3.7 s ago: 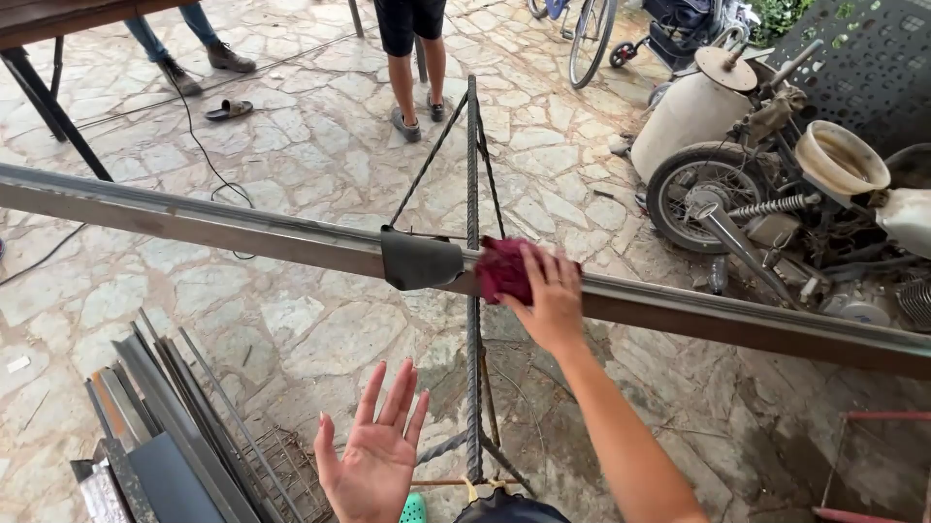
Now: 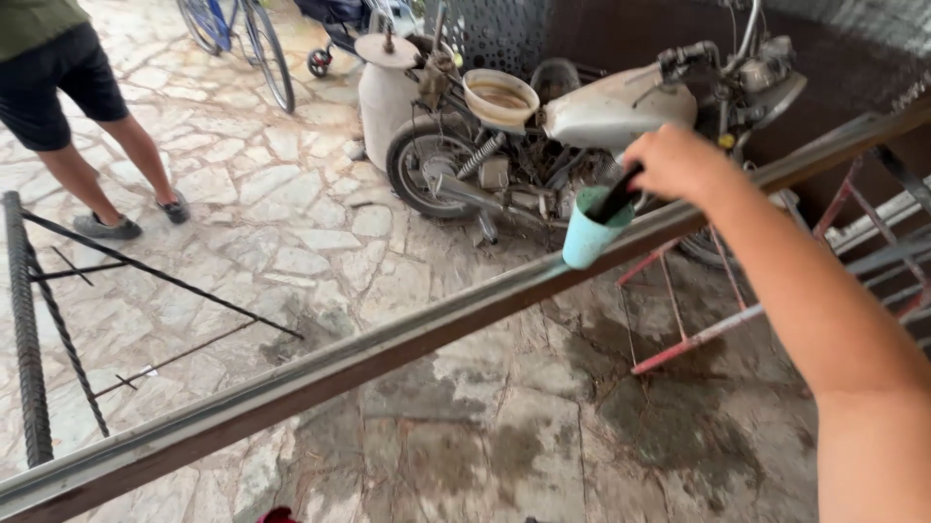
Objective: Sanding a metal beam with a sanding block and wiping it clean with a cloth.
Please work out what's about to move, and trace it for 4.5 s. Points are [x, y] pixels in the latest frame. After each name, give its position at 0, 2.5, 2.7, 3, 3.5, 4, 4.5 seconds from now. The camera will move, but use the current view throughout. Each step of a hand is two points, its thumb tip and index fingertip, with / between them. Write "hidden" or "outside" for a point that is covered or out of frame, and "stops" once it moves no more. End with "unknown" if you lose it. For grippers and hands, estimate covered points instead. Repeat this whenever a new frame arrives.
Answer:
right hand: [634, 193]/[627, 183] outside outside outside outside outside outside

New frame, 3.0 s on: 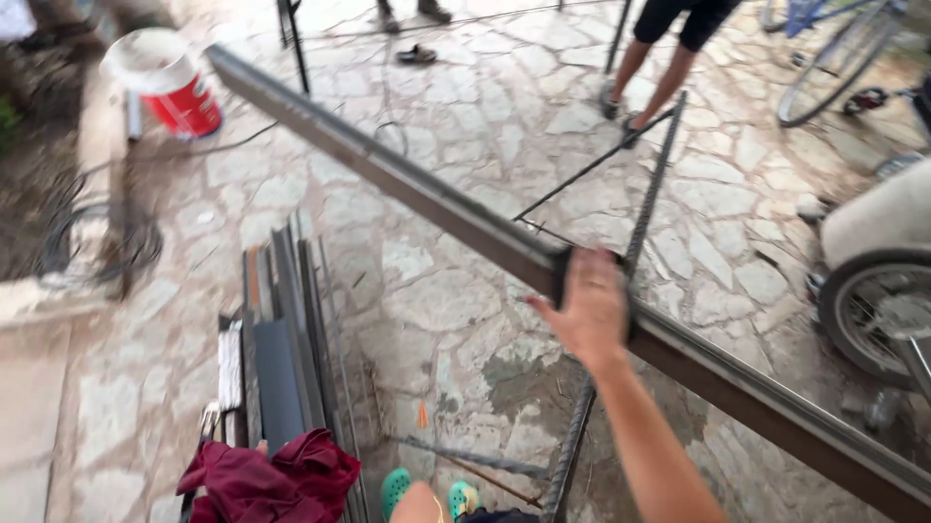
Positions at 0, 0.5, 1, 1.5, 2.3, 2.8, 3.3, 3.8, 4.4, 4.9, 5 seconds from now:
maroon cloth: hidden [155, 300] [369, 117] [364, 123] [362, 117] [360, 115] [364, 121] stops
black sandpaper sheet: [588, 288] [619, 301] [651, 320] [616, 297] [519, 243] [571, 280] [434, 192] [496, 220] [511, 255] [590, 285] [570, 269]
right hand: [521, 303]/[570, 249] [535, 288]/[601, 268] [576, 305]/[646, 289] [536, 288]/[603, 259] [444, 258]/[508, 204] [501, 295]/[573, 244] [386, 221]/[424, 160] [428, 235]/[489, 196] [441, 281]/[515, 234] [513, 285]/[588, 257] [502, 274]/[567, 240]

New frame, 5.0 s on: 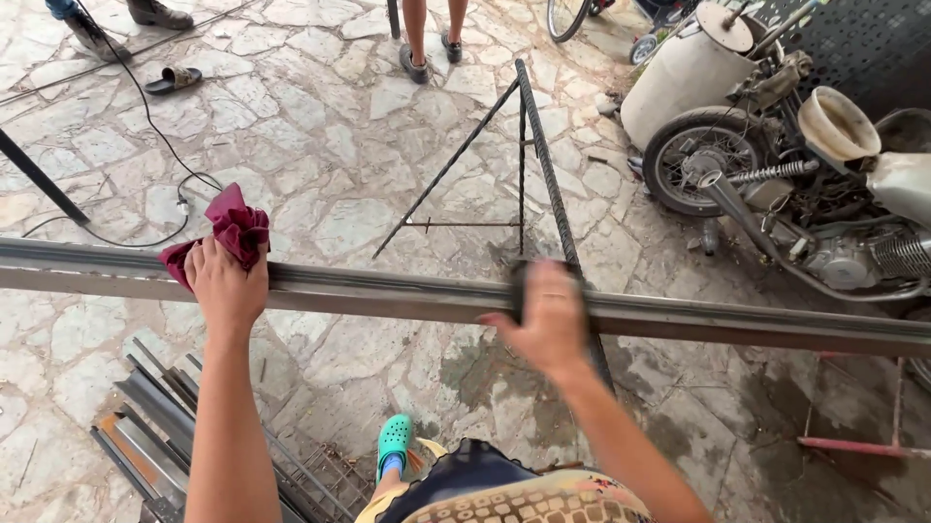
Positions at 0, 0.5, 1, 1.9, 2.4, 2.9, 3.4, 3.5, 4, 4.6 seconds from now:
black sandpaper sheet: [545, 296] [534, 307] [554, 311] [485, 292] [397, 303] [378, 279] [338, 294] [357, 282] [324, 276] [373, 277]
left hand: [260, 240]/[236, 244] [253, 238]/[229, 234] [249, 234]/[222, 224] [265, 241]/[234, 236] [259, 232]/[231, 223] [264, 228]/[240, 226] [259, 216]/[235, 215] stops
right hand: [482, 332]/[528, 269] [483, 337]/[539, 272] [500, 346]/[556, 275] [421, 331]/[464, 260] [358, 363]/[374, 268] [327, 338]/[350, 247] [305, 369]/[313, 265] [315, 357]/[328, 258] [282, 334]/[305, 244] [318, 330]/[351, 249]

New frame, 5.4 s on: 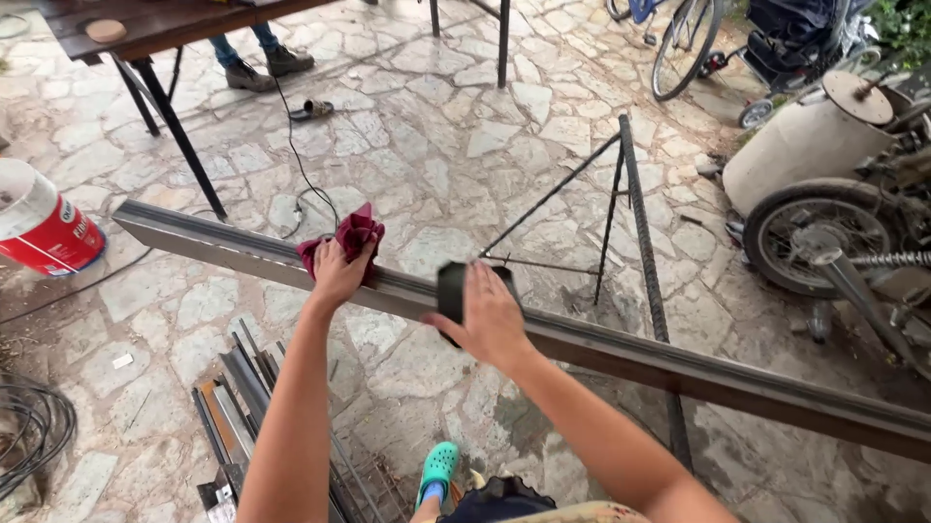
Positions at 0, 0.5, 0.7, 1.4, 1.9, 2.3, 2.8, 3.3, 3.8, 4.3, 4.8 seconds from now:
maroon cloth: [348, 240] [347, 243] [348, 241] [348, 246] [347, 242] [349, 241] [349, 241] [347, 238] [346, 239] [346, 242] [358, 205]
black sandpaper sheet: [473, 298] [447, 297] [473, 308] [548, 329] [537, 314] [568, 330] [573, 355] [628, 364] [649, 367] [636, 354] [507, 336]
left hand: [376, 235]/[355, 230] [376, 238]/[355, 234] [377, 238]/[357, 234] [381, 243]/[355, 239] [377, 239]/[358, 239] [376, 241]/[356, 242] [377, 238]/[356, 238] [377, 237]/[356, 244] [374, 238]/[354, 245] [372, 244]/[349, 245] [382, 225]/[373, 223]
right hand: [418, 329]/[462, 266] [402, 340]/[441, 270] [420, 355]/[461, 279] [489, 359]/[534, 296] [488, 355]/[533, 290] [512, 370]/[564, 308] [516, 396]/[571, 327] [559, 397]/[622, 341] [569, 399]/[641, 345] [554, 382]/[623, 327] [510, 350]/[532, 295]

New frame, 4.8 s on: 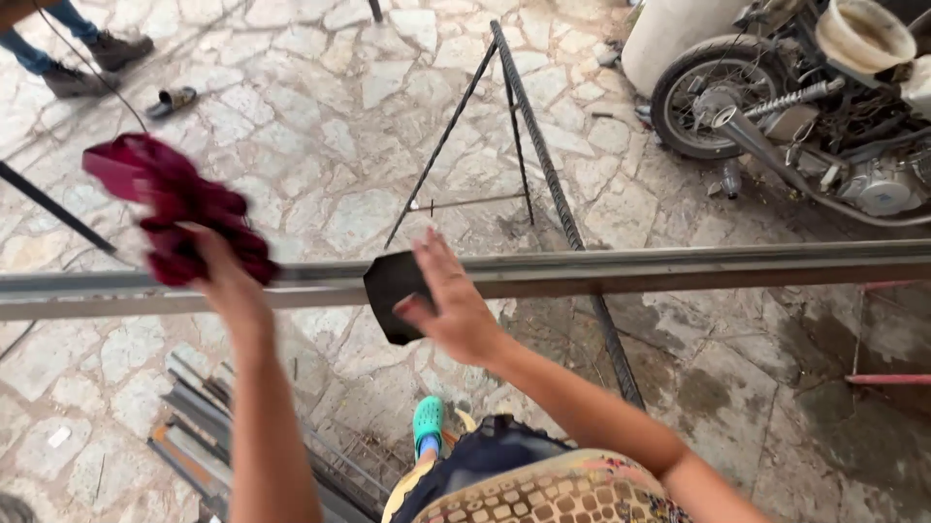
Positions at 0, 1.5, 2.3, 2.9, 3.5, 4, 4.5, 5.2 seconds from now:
maroon cloth: [177, 208] [604, 247] [600, 245] [598, 247] [601, 246] [597, 247] [597, 245] [600, 251]
black sandpaper sheet: [400, 295] [218, 286] [258, 283] [381, 274] [315, 275] [149, 297] [187, 280] [186, 281]
left hand: [214, 222]/[210, 222] [331, 262]/[236, 245] [352, 286]/[271, 248] [462, 318]/[403, 249] [394, 301]/[324, 246] [274, 277]/[193, 257] [307, 279]/[224, 243] [269, 292]/[211, 247]
right hand: [405, 309]/[416, 245] [586, 248]/[603, 242] [581, 248]/[603, 243] [584, 249]/[603, 242] [582, 248]/[602, 240] [580, 249]/[598, 236] stops

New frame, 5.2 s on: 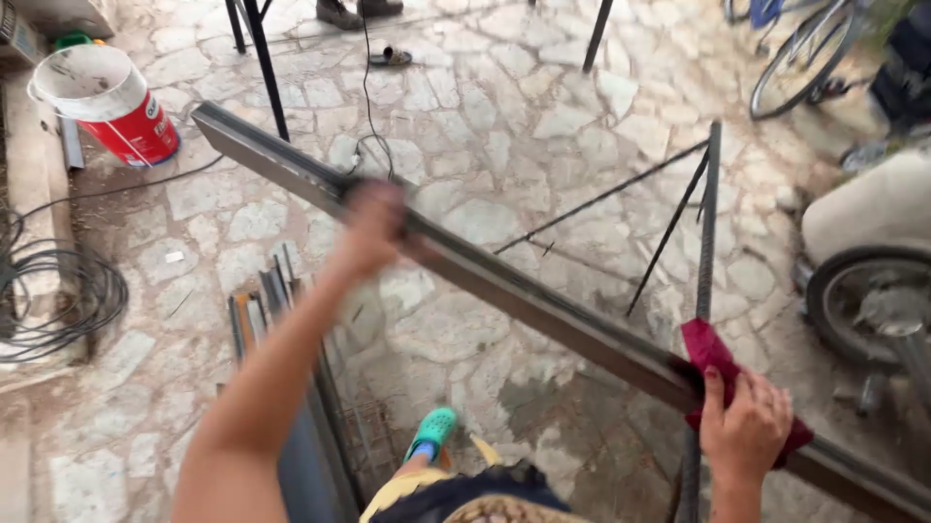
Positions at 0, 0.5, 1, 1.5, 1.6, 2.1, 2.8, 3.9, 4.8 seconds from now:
black sandpaper sheet: [372, 205] [289, 172] [387, 211] [425, 227] [328, 186] [391, 219] [514, 282] [580, 328] [538, 289]
left hand: [426, 249]/[405, 189] [378, 199]/[322, 152] [432, 262]/[402, 189] [473, 277]/[446, 203] [421, 223]/[373, 169] [488, 270]/[430, 198] [563, 363]/[550, 271] [615, 392]/[606, 297] [602, 325]/[556, 246]

